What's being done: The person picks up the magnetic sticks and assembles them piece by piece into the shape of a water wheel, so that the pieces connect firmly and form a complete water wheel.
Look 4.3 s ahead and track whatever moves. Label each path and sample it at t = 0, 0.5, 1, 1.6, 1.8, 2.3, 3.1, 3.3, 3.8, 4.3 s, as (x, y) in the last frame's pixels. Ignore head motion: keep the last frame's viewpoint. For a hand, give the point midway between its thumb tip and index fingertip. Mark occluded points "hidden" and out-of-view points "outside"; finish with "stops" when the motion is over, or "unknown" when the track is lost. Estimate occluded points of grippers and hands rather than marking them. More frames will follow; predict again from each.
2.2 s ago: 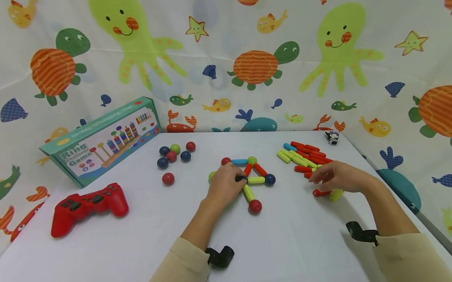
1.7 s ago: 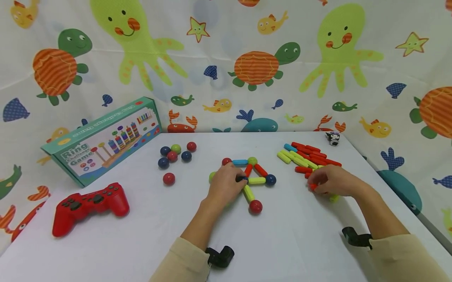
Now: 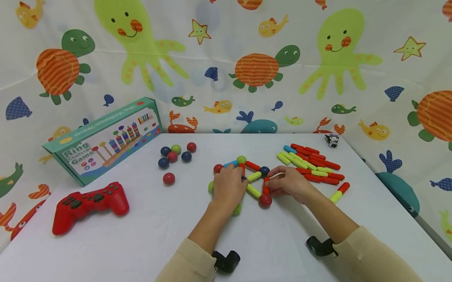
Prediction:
red magnetic stick: (266, 186) (265, 181) (261, 175) (248, 164) (246, 163) (247, 163) (244, 164) (242, 163) stops
lime green magnetic stick: (336, 197) (336, 197) (336, 197) (336, 197) (336, 197) (330, 195) (305, 178) (289, 178) (265, 179) (259, 176)
right hand: (262, 180) (264, 176) (263, 169) (308, 186) (322, 194) (323, 198) (297, 176) (281, 173) (260, 176) (255, 171)

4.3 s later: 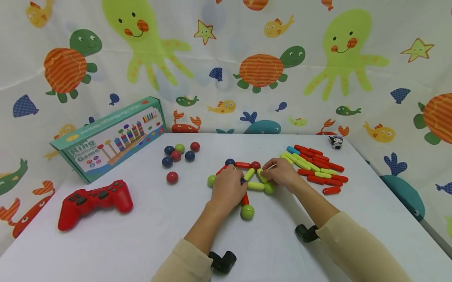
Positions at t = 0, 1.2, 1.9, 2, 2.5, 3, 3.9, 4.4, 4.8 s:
red magnetic stick: (242, 165) (232, 163) (230, 163) (230, 163) (222, 169) (222, 169) (222, 170) hidden hidden
lime green magnetic stick: (262, 176) (253, 166) (253, 165) (253, 165) (245, 166) (245, 166) (245, 166) (243, 169) (238, 168)
red magnetic stick: (331, 190) (331, 190) (325, 187) (320, 185) (285, 181) (284, 181) (275, 179) (270, 174) (260, 167)
right hand: (259, 172) (317, 184) (297, 186) (289, 181) (267, 175) (263, 177) (258, 175) (259, 170) (290, 168)

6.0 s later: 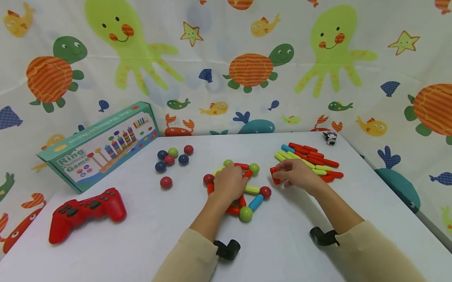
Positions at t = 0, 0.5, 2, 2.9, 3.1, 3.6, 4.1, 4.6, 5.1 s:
red magnetic stick: (210, 188) (210, 188) (209, 189) hidden hidden (212, 177) stops
lime green magnetic stick: (219, 170) (219, 170) (217, 171) (228, 164) stops
red magnetic stick: (275, 175) (262, 179) (259, 181) (260, 186) stops
red magnetic stick: (301, 170) (301, 170) (301, 170) (301, 170) (301, 170) (301, 170) (296, 167) (248, 169) (236, 174)
left hand: (241, 182) (241, 180) (242, 180) (234, 182) (228, 183) (209, 184) (206, 188) (192, 183) (163, 180)
right hand: (270, 173) (256, 175) (255, 177) (256, 179) (268, 176) (303, 175) (291, 173) (244, 171) (232, 175)

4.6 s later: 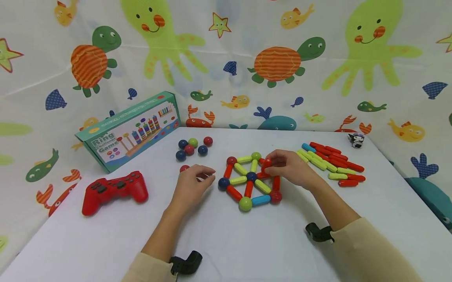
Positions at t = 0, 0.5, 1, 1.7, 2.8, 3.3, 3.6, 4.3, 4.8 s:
red magnetic stick: (266, 165) (254, 169) stops
red magnetic ball: (184, 169) (185, 171) (243, 154) (254, 158) stops
lime green magnetic stick: hidden hidden hidden hidden (314, 156) (314, 156) (306, 157) (271, 154) (269, 153)
left hand: (210, 174) (183, 169) (238, 152) (250, 158) stops
right hand: (262, 167) (249, 170) (248, 168) (277, 164) (314, 168) (315, 161) (299, 158) (265, 155) (261, 154)

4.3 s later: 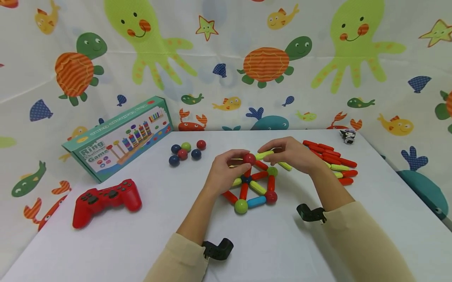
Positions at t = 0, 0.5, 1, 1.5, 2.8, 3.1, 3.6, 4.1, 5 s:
lime green magnetic stick: (285, 165) (285, 165) (285, 165) (284, 164) (273, 163) stops
dark blue magnetic ball: (174, 161) (174, 161) (174, 161) (174, 161) (173, 160) (174, 158) (247, 143) (280, 147) (277, 152)
left hand: (246, 158) (245, 158) (242, 159) (243, 159) (169, 156) (172, 155) (243, 140) (279, 145) (274, 149)
right hand: (258, 155) (254, 154) (268, 149) (279, 162) (270, 163) stops

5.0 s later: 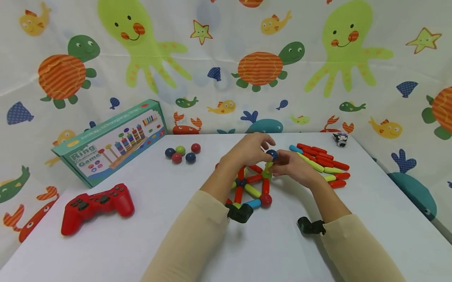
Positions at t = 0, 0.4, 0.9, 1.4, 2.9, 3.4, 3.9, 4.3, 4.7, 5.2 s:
red magnetic stick: (217, 178) (217, 178) (217, 178) (217, 178) (217, 178) (217, 181) (223, 191) stops
lime green magnetic stick: (231, 165) (231, 165) (231, 165) (231, 165) (231, 165) (226, 164) (220, 170) stops
red magnetic stick: (266, 186) (266, 186) (266, 186) (266, 186) (266, 186) (264, 178) (258, 166) stops
lime green magnetic stick: hidden (257, 154) (259, 158) (257, 158) (257, 158) (253, 153) (247, 147) stops
lime green magnetic stick: (268, 166) (269, 166) (268, 166) (268, 166) (268, 166) (263, 157) hidden hidden hidden hidden
dark blue magnetic ball: (271, 155) (271, 155) (271, 155) (271, 155) (271, 155) (265, 146) (250, 139) stops
lime green magnetic stick: hidden hidden hidden (299, 169) (256, 170) (257, 164) (257, 156) stops
lime green magnetic stick: (329, 177) (329, 177) (329, 177) (329, 177) (329, 177) (329, 177) (326, 177) (323, 178) (314, 172) (286, 164)
left hand: (269, 152) (253, 155) (252, 157) (239, 159) (217, 153) (213, 167) (224, 154) (239, 153) stops
right hand: (265, 165) (265, 165) (266, 165) (297, 169) (262, 176) (265, 187) (292, 174) (316, 182) (308, 173) (283, 160)

